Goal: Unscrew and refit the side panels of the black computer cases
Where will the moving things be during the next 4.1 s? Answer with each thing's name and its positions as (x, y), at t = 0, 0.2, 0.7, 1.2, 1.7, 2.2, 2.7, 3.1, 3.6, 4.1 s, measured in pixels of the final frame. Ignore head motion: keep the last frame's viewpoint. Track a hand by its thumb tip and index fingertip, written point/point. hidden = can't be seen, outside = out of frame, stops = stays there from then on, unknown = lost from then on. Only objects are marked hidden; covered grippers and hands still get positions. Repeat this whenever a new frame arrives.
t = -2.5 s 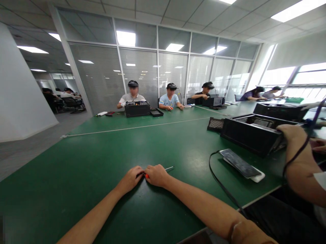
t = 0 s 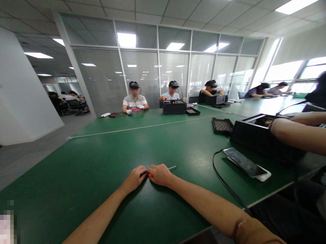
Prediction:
left hand: (147, 174)/(149, 174) (147, 174)/(149, 174) (147, 174)/(149, 174) (146, 174)/(149, 175) (146, 174)/(149, 174) (146, 174)/(149, 175) (146, 174)/(149, 174) (146, 174)/(149, 175) (146, 174)/(149, 175) (145, 169)/(146, 169)

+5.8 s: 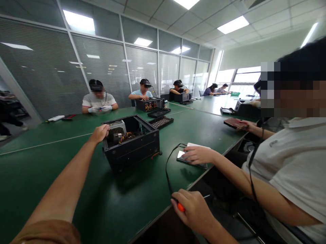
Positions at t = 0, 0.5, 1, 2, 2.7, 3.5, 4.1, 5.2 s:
orange-handled screwdriver: (190, 205) (166, 191) (146, 139) (137, 144) (134, 164) (123, 132) (113, 132) (108, 133)
open black computer case with wiring: (131, 142) (77, 161) (65, 161) (38, 171) (29, 171) stops
black perforated case panel: (161, 123) (161, 123) (161, 123) (130, 139) (116, 167) (123, 167) stops
left hand: (109, 127)/(109, 132) (45, 138)/(44, 149) (61, 158)/(58, 160) outside (99, 155)/(99, 154) (115, 146)/(116, 147) stops
right hand: (175, 203)/(172, 201) (152, 192)/(153, 191) (137, 142)/(138, 138) (129, 149)/(129, 148) (115, 176)/(123, 170) (119, 131)/(119, 131) (110, 131)/(113, 130) (104, 131)/(105, 131)

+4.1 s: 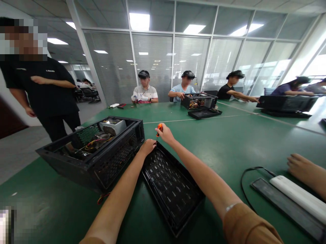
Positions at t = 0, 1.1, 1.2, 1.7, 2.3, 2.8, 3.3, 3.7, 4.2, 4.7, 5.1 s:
orange-handled screwdriver: (159, 131) (154, 131) (155, 132) (155, 132) (156, 130) (155, 131) (176, 152) (225, 241) (191, 187) (168, 149) (163, 148)
open black computer case with wiring: (95, 153) (95, 153) (95, 153) (95, 153) (95, 153) (95, 153) (95, 153) (98, 157) (111, 138) (123, 120) (131, 112)
black perforated case panel: (170, 185) (170, 182) (170, 183) (169, 183) (169, 183) (167, 182) (169, 179) (169, 182) (165, 158) (160, 134) (159, 123)
left hand: (157, 146)/(157, 146) (156, 145)/(156, 146) (156, 145)/(156, 146) (156, 145)/(156, 146) (156, 145)/(156, 146) (156, 146)/(157, 146) (156, 152)/(157, 150) (60, 177)/(64, 168) (89, 146)/(84, 141) (121, 130)/(119, 128) (135, 124)/(136, 125)
right hand: (157, 129)/(159, 128) (152, 128)/(152, 128) (152, 128)/(152, 129) (152, 130)/(153, 130) (152, 126)/(153, 128) (150, 129)/(154, 131) (164, 154)/(169, 154) outside/(192, 217) (173, 189)/(179, 185) (157, 146)/(161, 146) (156, 145)/(158, 143)

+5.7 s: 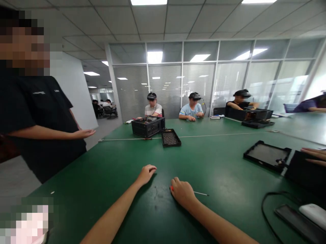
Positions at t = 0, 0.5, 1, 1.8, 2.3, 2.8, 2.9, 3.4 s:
orange-handled screwdriver: (183, 190) (181, 199) (181, 196) (182, 196) stops
left hand: (156, 169)/(158, 170) (163, 203)/(165, 202) (164, 198)/(167, 196) (165, 194)/(166, 194) (167, 197)/(170, 200) stops
right hand: (172, 187)/(174, 186) (171, 201)/(171, 197) stops

